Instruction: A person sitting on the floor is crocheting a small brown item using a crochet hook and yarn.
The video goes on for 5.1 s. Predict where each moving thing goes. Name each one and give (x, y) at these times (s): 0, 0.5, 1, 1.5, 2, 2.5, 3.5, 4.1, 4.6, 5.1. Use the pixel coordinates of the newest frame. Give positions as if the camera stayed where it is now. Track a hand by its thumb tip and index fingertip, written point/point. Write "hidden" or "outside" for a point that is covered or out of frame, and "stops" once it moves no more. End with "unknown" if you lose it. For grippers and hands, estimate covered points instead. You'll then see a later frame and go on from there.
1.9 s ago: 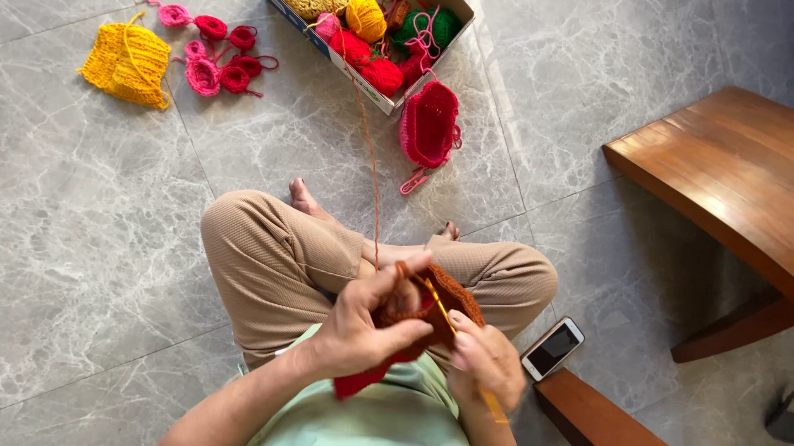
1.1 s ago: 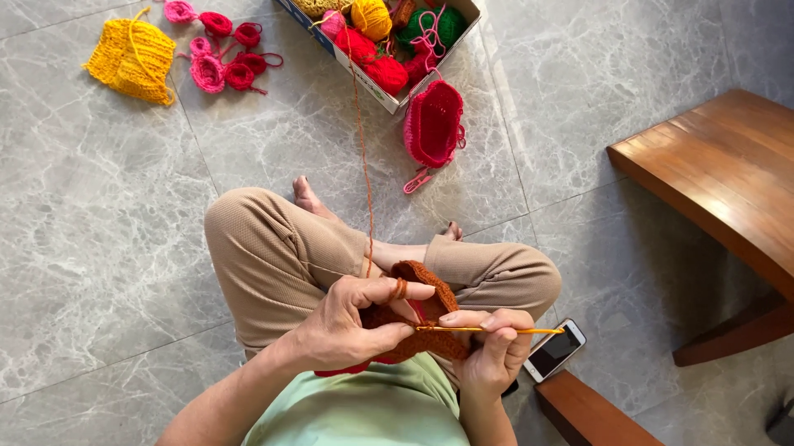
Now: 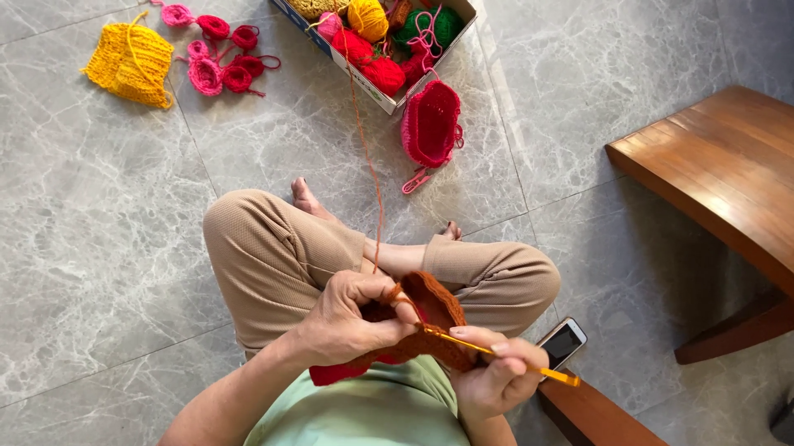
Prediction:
orange crochet hook: (496, 354) (479, 335) (458, 345) (499, 357) (461, 339) (488, 361) (485, 321) (468, 375) (494, 368) (471, 338)
brown and red crochet piece: (409, 334) (411, 325) (419, 325) (398, 321) (412, 317) (379, 330) (397, 346) (421, 320) (404, 341) (407, 331)
left hand: (409, 326)/(404, 327) (425, 341)/(432, 260) (436, 342)/(421, 239) (411, 338)/(427, 257) (437, 344)/(429, 253) (398, 344)/(429, 277) (412, 337)/(432, 280) (412, 330)/(430, 275) (414, 336)/(434, 291) (430, 353)/(451, 287)
right hand: (519, 371)/(504, 350) (501, 347)/(484, 330) (450, 343)/(456, 337) (520, 374)/(504, 351) (457, 340)/(457, 332) (507, 381)/(490, 352) (511, 329)/(490, 318) (462, 377)/(463, 360) (506, 389)/(499, 363) (487, 354)/(477, 335)

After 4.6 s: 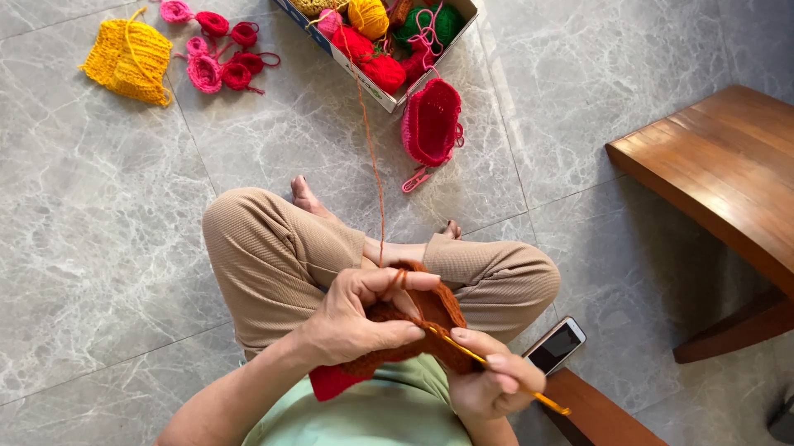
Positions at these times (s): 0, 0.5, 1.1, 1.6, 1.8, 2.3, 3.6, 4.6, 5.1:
orange crochet hook: (494, 368) (471, 338) (450, 334) (490, 335) (475, 340) (461, 322) (495, 331) (497, 323) (492, 328)
brown and red crochet piece: (403, 341) (407, 330) (411, 321) (393, 315) (408, 320) (406, 328) (396, 336) (394, 333) (402, 347)
left hand: (414, 336)/(434, 291) (430, 352)/(451, 286) (431, 348)/(439, 259) (419, 336)/(435, 290) (438, 344)/(449, 266) (429, 322)/(433, 247) (417, 330)/(444, 279) (428, 341)/(446, 258) (420, 323)/(435, 247)
right hand: (506, 389)/(499, 363) (487, 353)/(477, 335) (458, 364)/(462, 349) (515, 346)/(495, 332) (483, 352)/(476, 333) (469, 344)/(467, 326) (520, 355)/(506, 331) (521, 336)/(503, 320) (514, 343)/(495, 326)

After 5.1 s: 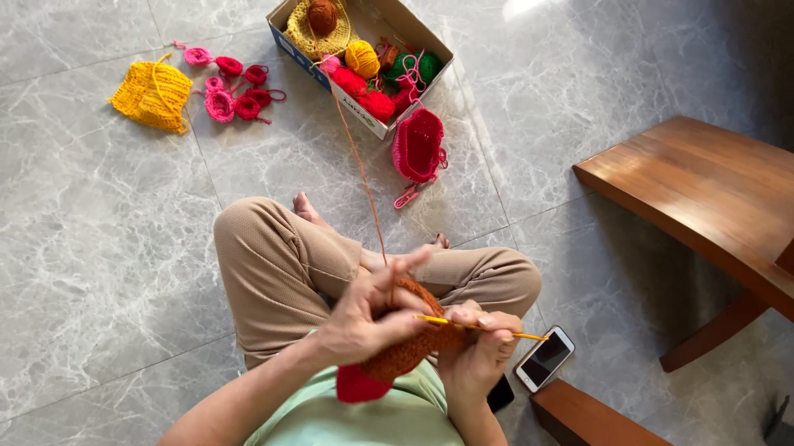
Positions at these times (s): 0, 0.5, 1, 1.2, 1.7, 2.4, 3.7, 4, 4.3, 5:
orange crochet hook: (481, 327) (478, 334) (487, 338) (470, 350) (471, 349) (492, 361) (392, 198) (395, 170) (408, 168) (466, 173)
brown and red crochet piece: (399, 347) (412, 329) (424, 337) (421, 323) (389, 338) (385, 332) (332, 267) (328, 239) (357, 245) (395, 195)
left hand: (415, 323)/(427, 254) (391, 271)/(416, 236) (421, 355)/(422, 225) (440, 326)/(402, 215) (419, 334)/(417, 230) (404, 336)/(436, 265) (328, 212)/(332, 205) (337, 182)/(340, 177) (353, 177)/(354, 176) (415, 173)/(418, 173)
right hand: (503, 339)/(484, 326) (506, 339)/(484, 331) (511, 354)/(493, 337) (470, 365)/(472, 347) (484, 372)/(477, 352) (516, 377)/(500, 357) (408, 306)/(403, 275) (404, 206)/(405, 203) (471, 207)/(476, 209) (430, 172)/(422, 154)

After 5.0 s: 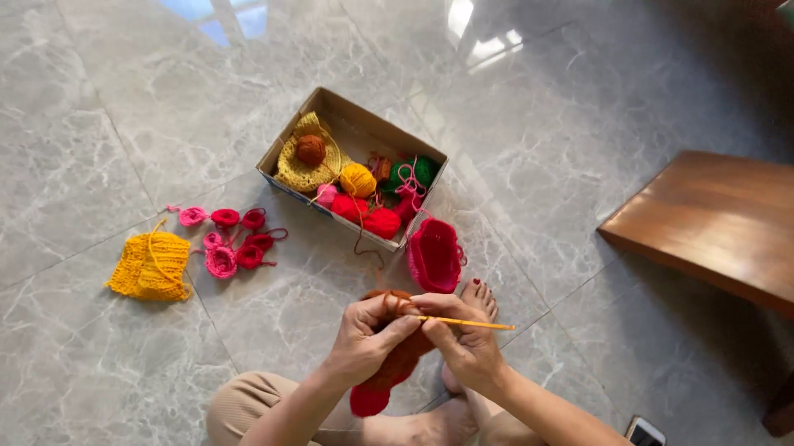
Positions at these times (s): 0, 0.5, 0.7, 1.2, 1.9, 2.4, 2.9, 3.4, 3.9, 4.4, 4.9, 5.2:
orange crochet hook: (465, 322) (473, 302) (472, 307) (465, 316) (463, 338) (488, 317) (479, 313) (484, 313) (456, 366) (494, 343) (464, 362) (497, 334)
brown and red crochet piece: (397, 356) (425, 340) (425, 337) (433, 347) (436, 366) (429, 358) (419, 362) (417, 355) (414, 342) (414, 353) (417, 347) (414, 361)
left hand: (413, 325)/(417, 323) (420, 320)/(384, 241) (409, 300)/(381, 237) (387, 300)/(401, 273) (406, 298)/(402, 269) (429, 342)/(396, 248) (430, 343)/(419, 262) (421, 342)/(423, 271) (420, 348)/(430, 290) (423, 336)/(429, 295) (427, 350)/(433, 283) (422, 344)/(434, 289)
right hand: (428, 327)/(417, 305) (452, 306)/(446, 298) (452, 308)/(443, 298) (450, 321)/(440, 314) (447, 349)/(440, 338) (467, 320)/(457, 312) (474, 314)/(463, 308) (476, 315)/(464, 309) (439, 350)/(434, 345) (467, 342)/(463, 331) (443, 350)/(440, 343) (483, 334)/(477, 329)

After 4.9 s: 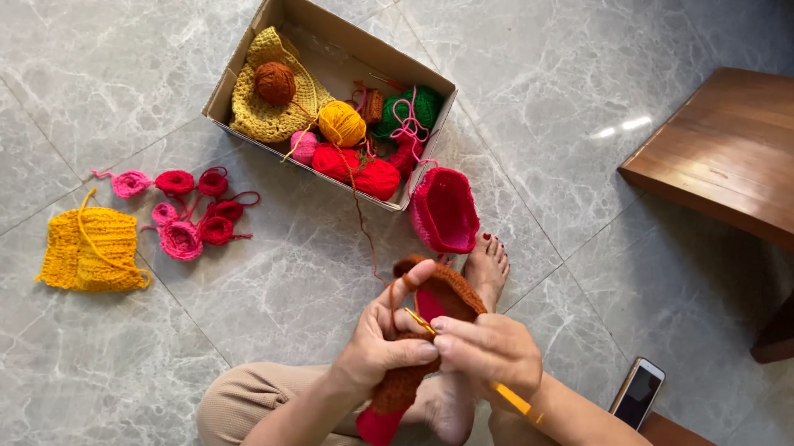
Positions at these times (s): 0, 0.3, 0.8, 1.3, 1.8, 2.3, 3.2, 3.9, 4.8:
orange crochet hook: (474, 365) (511, 330) (477, 339) (489, 349) (506, 322) (490, 319) (467, 342) (512, 309) (497, 304)
brown and red crochet piece: (416, 351) (414, 367) (417, 352) (415, 361) (422, 364) (428, 355) (417, 359) (421, 349) (418, 361)
left hand: (428, 353)/(425, 268) (420, 343)/(428, 275) (435, 341)/(412, 262) (424, 347)/(436, 278) (430, 336)/(437, 287) (410, 356)/(427, 285) (435, 348)/(427, 267) (424, 335)/(430, 274) (433, 345)/(443, 277)
right hand: (446, 351)/(443, 347) (494, 331)/(486, 325) (454, 338)/(446, 321) (473, 346)/(466, 340) (503, 325)/(492, 320) (490, 320)/(480, 315) (450, 342)/(448, 335) (521, 312)/(506, 309) (514, 303)/(495, 304)

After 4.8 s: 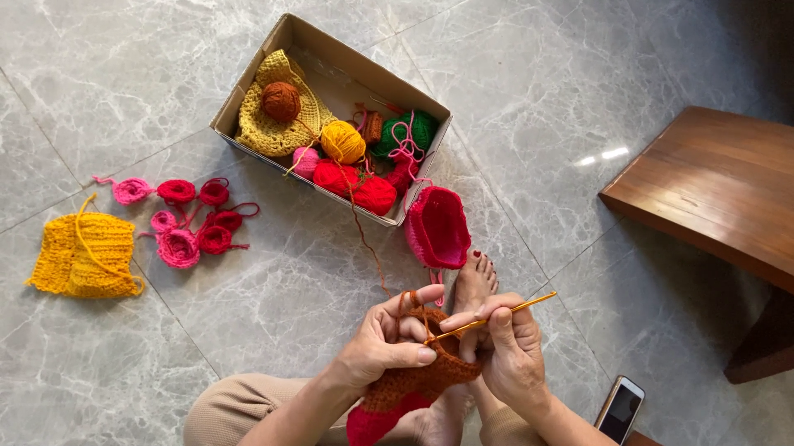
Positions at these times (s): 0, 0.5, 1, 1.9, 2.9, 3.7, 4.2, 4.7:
orange crochet hook: (489, 318) (490, 322) (467, 337) (483, 341) (493, 328) (447, 375) (512, 353) (450, 361)
brown and red crochet piece: (412, 374) (409, 380) (417, 365) (432, 368) (426, 380) (418, 364) (421, 374) (430, 356)
left hand: (427, 359)/(436, 292) (410, 366)/(440, 308) (432, 355)/(428, 286) (358, 326)/(382, 312) (423, 366)/(432, 275) (419, 355)/(406, 271) (416, 352)/(424, 291) (434, 361)/(417, 286)
right hand: (506, 317)/(488, 319) (509, 320)/(491, 322) (463, 336)/(449, 332) (493, 335)/(477, 342) (510, 328)/(488, 328) (439, 367)/(432, 367) (512, 359)/(499, 351) (440, 363)/(434, 349)

